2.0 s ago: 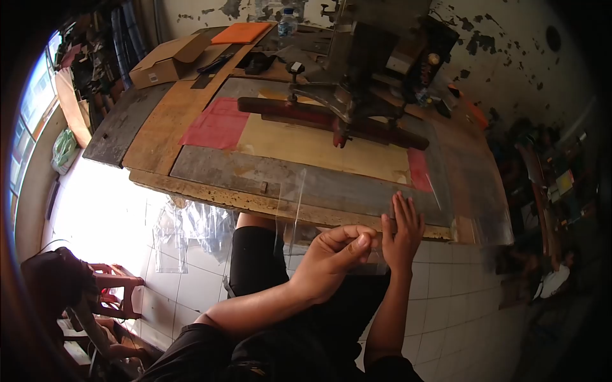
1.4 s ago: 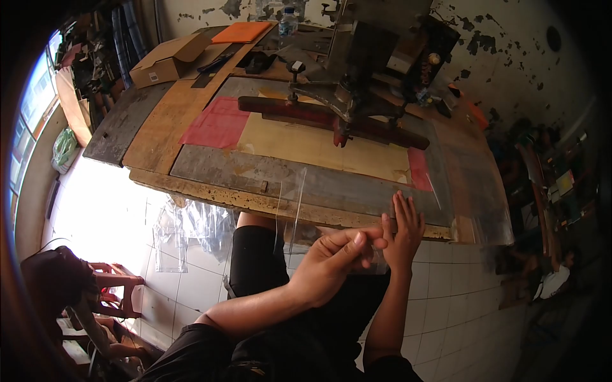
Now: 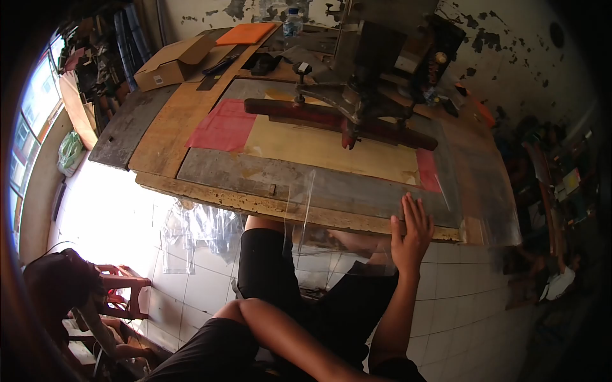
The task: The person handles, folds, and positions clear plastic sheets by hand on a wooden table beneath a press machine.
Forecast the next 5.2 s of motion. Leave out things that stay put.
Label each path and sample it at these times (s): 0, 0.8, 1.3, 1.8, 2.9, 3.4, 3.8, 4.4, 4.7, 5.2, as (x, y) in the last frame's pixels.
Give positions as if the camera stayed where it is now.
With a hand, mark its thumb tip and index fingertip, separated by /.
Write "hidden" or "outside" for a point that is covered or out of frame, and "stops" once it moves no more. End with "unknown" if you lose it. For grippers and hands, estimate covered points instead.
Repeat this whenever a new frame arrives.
left hand: outside (406, 274)/(431, 275) outside unknown

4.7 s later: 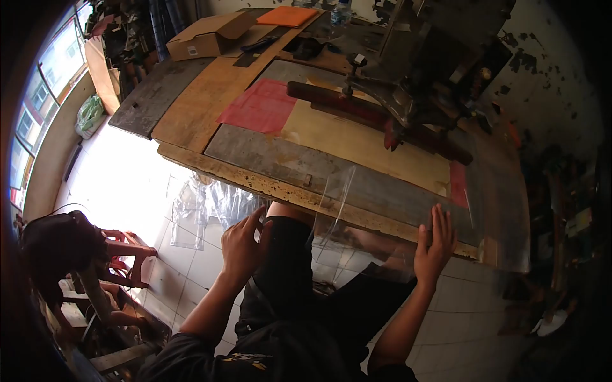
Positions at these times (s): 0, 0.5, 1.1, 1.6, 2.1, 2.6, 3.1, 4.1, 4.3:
clear plastic sheet: (377, 228) (380, 227) (380, 228) (380, 232) (360, 263) (191, 201) (202, 213) hidden hidden
left hand: (270, 225)/(265, 210) (364, 222)/(357, 182) (339, 215)/(337, 190) (322, 253)/(314, 245) (328, 259)/(325, 222) (124, 239)/(116, 218) (175, 229)/(177, 222) (219, 255)/(211, 254) (184, 186)/(166, 178)
right hand: (423, 226)/(435, 208) (423, 227)/(436, 209) (422, 230)/(438, 209) (411, 254)/(437, 229) (370, 291)/(372, 274) (336, 290)/(339, 269) (393, 254)/(416, 234) (392, 244)/(414, 235) (399, 252)/(418, 239)

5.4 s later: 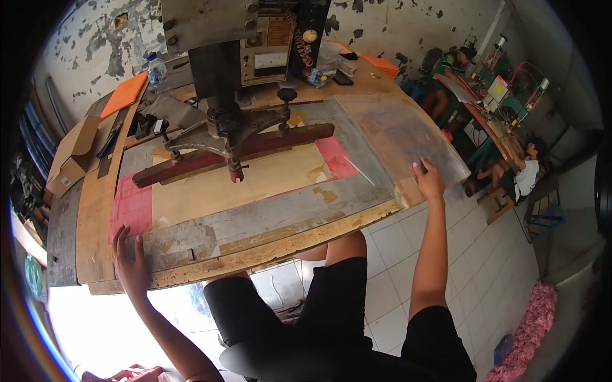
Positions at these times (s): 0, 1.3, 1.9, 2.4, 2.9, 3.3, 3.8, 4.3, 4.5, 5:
clear plastic sheet: (406, 143) (412, 145) (452, 146) (401, 246) (333, 272) (306, 291) (243, 356) (246, 241) (247, 228) (243, 229)
left hand: (136, 238)/(126, 228) (135, 240)/(128, 233) (152, 249)/(134, 234) (384, 375)/(349, 280) (280, 320)/(297, 279) (146, 318)/(136, 297) (69, 339)/(59, 327) (98, 253)/(84, 239) (148, 247)/(114, 234) (201, 231)/(193, 201)
right hand: (415, 164)/(423, 158) (445, 173)/(442, 165) (546, 129)/(546, 103) (557, 159)/(562, 49) (440, 221)/(445, 138) (531, 145)/(539, 121) (513, 178)/(519, 163) (431, 149)/(417, 139) (410, 158)/(402, 159) (291, 215)/(286, 180)

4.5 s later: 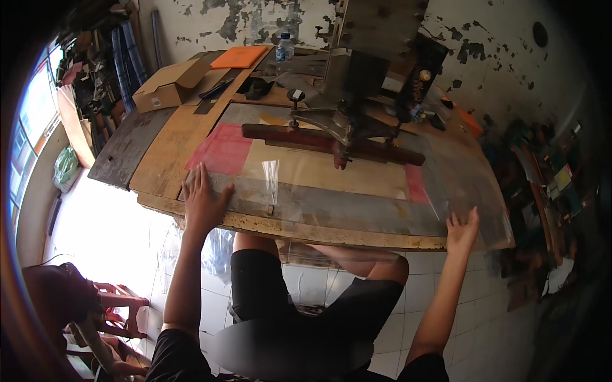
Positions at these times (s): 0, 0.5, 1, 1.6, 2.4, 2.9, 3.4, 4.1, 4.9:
clear plastic sheet: (330, 210) (324, 209) (321, 197) (319, 194) (321, 199) (323, 198) (327, 200) (332, 202) (341, 270)
left hand: (229, 187)/(200, 162) (290, 194)/(293, 168) (290, 187)/(288, 177) (295, 171)/(288, 174) (299, 167)/(296, 180) (300, 160)/(300, 181) (310, 162)/(316, 186) (304, 160)/(316, 175) (251, 232)/(284, 243)
right hand: (475, 206)/(467, 207) (369, 215)/(376, 185) (366, 191)/(386, 187) (379, 186)/(393, 186) (381, 186)/(392, 186) (381, 187)/(389, 185) (382, 186)/(387, 186) (387, 180)/(391, 184) (442, 254)/(431, 267)

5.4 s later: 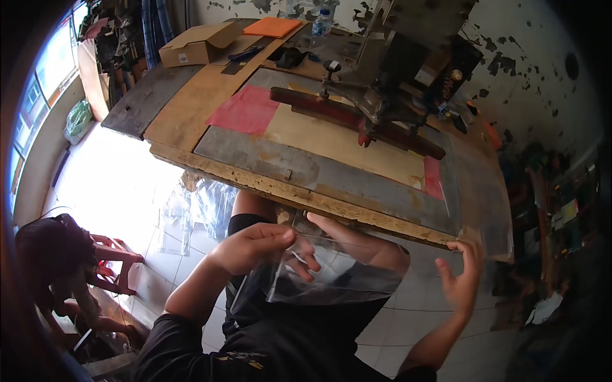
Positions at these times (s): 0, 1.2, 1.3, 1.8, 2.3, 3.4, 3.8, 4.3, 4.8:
clear plastic sheet: (335, 267) (311, 250) (312, 251) (340, 271) (357, 280) (351, 277) (351, 274) (369, 288) (361, 291)
left hand: (286, 232)/(308, 252) (270, 196)/(297, 208) (256, 193)/(278, 206) (284, 233)/(291, 252) (335, 248)/(345, 260) (351, 250)/(349, 246) (359, 245)/(357, 236) (359, 266)/(370, 257) (351, 272)/(363, 260)
right hand: (427, 268)/(442, 258) (365, 257)/(384, 243) (382, 262)/(389, 249) (445, 283)/(438, 274) (436, 300)/(451, 280) (389, 282)/(404, 262) (384, 287)/(396, 279) (413, 287)/(415, 263) (369, 271)/(368, 262)

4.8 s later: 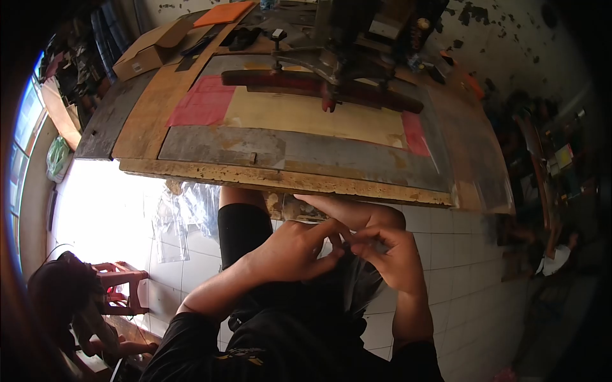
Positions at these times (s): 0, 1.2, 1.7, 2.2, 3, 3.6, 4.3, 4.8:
clear plastic sheet: (349, 272) (350, 267) (349, 268) (334, 246) (332, 204) (376, 214) (452, 282) (460, 282)
left hand: (334, 253)/(344, 238) (334, 249)/(337, 239) (334, 247)/(335, 244) (283, 210)/(279, 202) (279, 157)/(277, 152) (286, 197)/(284, 193) (389, 291)/(408, 265) (375, 231)/(364, 204)
right hand: (354, 248)/(352, 238) (372, 227)/(367, 226) (371, 226)/(366, 225) (423, 192)/(418, 195) (409, 163)/(407, 167) (454, 194)/(453, 190) (508, 285)/(519, 286) (547, 291)/(559, 270)

